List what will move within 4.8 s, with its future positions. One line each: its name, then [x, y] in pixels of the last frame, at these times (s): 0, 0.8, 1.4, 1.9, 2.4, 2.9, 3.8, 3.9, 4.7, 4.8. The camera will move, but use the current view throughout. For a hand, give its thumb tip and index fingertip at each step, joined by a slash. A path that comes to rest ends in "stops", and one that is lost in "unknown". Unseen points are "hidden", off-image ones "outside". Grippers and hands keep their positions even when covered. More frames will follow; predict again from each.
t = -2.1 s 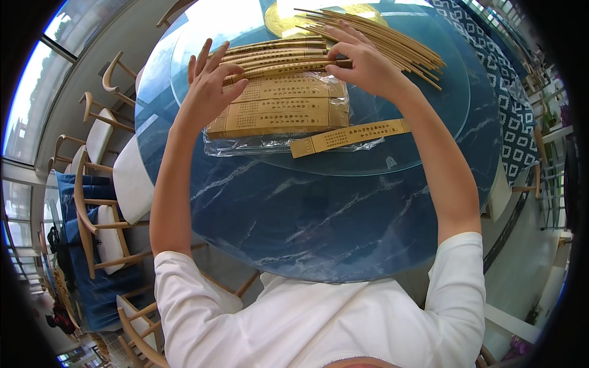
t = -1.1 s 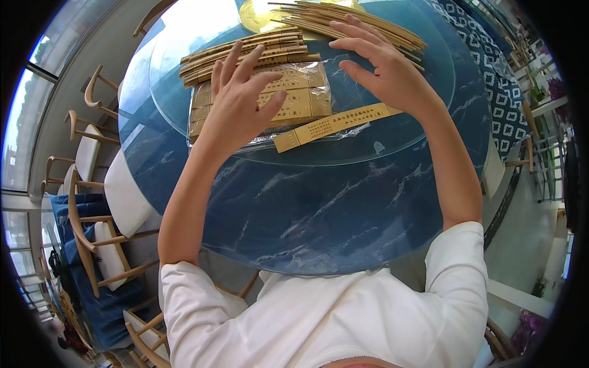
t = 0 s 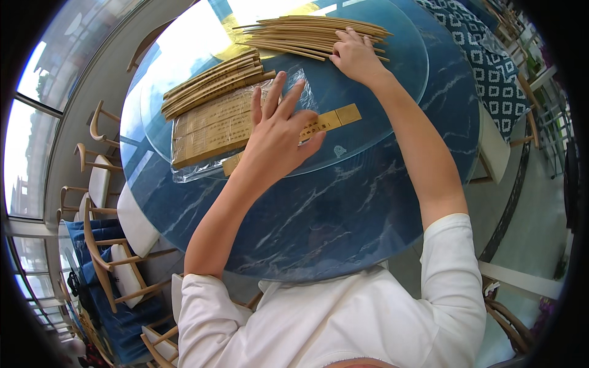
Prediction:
brown printed paper chopstick sleeve: [300, 132] [264, 138] [249, 139] [249, 141] [253, 148] [244, 166] [242, 175] stops
bare bamboo chopsticks: [333, 52] [367, 70] [370, 79] [370, 81] [388, 78] [381, 80] [366, 85] [367, 87] [364, 100] [363, 102]
left hand: [322, 135]/[312, 123] [299, 132]/[289, 114] [274, 115]/[282, 115] [281, 115]/[289, 123] [302, 123]/[294, 112] [297, 144]/[286, 138] [281, 150]/[277, 146] [281, 150]/[277, 147] [284, 153]/[283, 146] [281, 153]/[283, 146]
right hand: [332, 54]/[338, 52] [437, 60]/[426, 66] [448, 66]/[437, 70] [445, 66]/[431, 70] [448, 66]/[433, 64] unknown

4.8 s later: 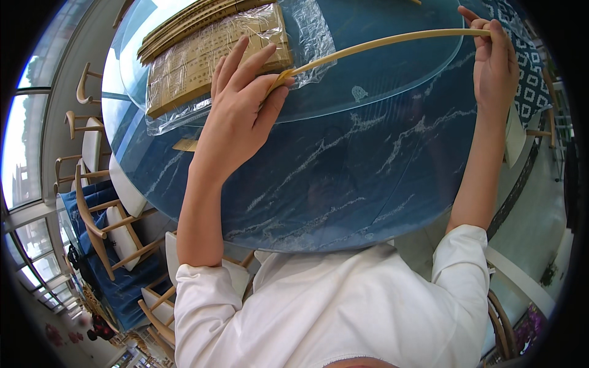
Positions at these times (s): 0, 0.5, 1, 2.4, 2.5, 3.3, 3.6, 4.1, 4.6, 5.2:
brown printed paper chopstick sleeve: [232, 120] [232, 128] [234, 128] [236, 123] [236, 123] [237, 121] [238, 115] [236, 107] [236, 115] [239, 125]
bare bamboo chopsticks: [394, 39] [392, 44] [391, 41] [393, 37] [393, 37] [390, 36] [386, 32] [382, 27] [387, 35] [392, 49]
left hand: [281, 92]/[285, 83] [271, 95]/[288, 86] [268, 100]/[288, 90] [268, 94]/[288, 81] [268, 93]/[287, 81] [287, 94]/[289, 81] [288, 90]/[282, 80] [281, 81]/[269, 88] [279, 84]/[281, 77] [292, 93]/[287, 87]
right hand: [497, 24]/[481, 37] [497, 23]/[482, 39] [496, 30]/[478, 25] [500, 23]/[486, 42] [501, 23]/[486, 41] [501, 25]/[485, 42] [503, 25]/[486, 42] [503, 26]/[486, 43] [503, 25]/[486, 40] [500, 28]/[489, 45]

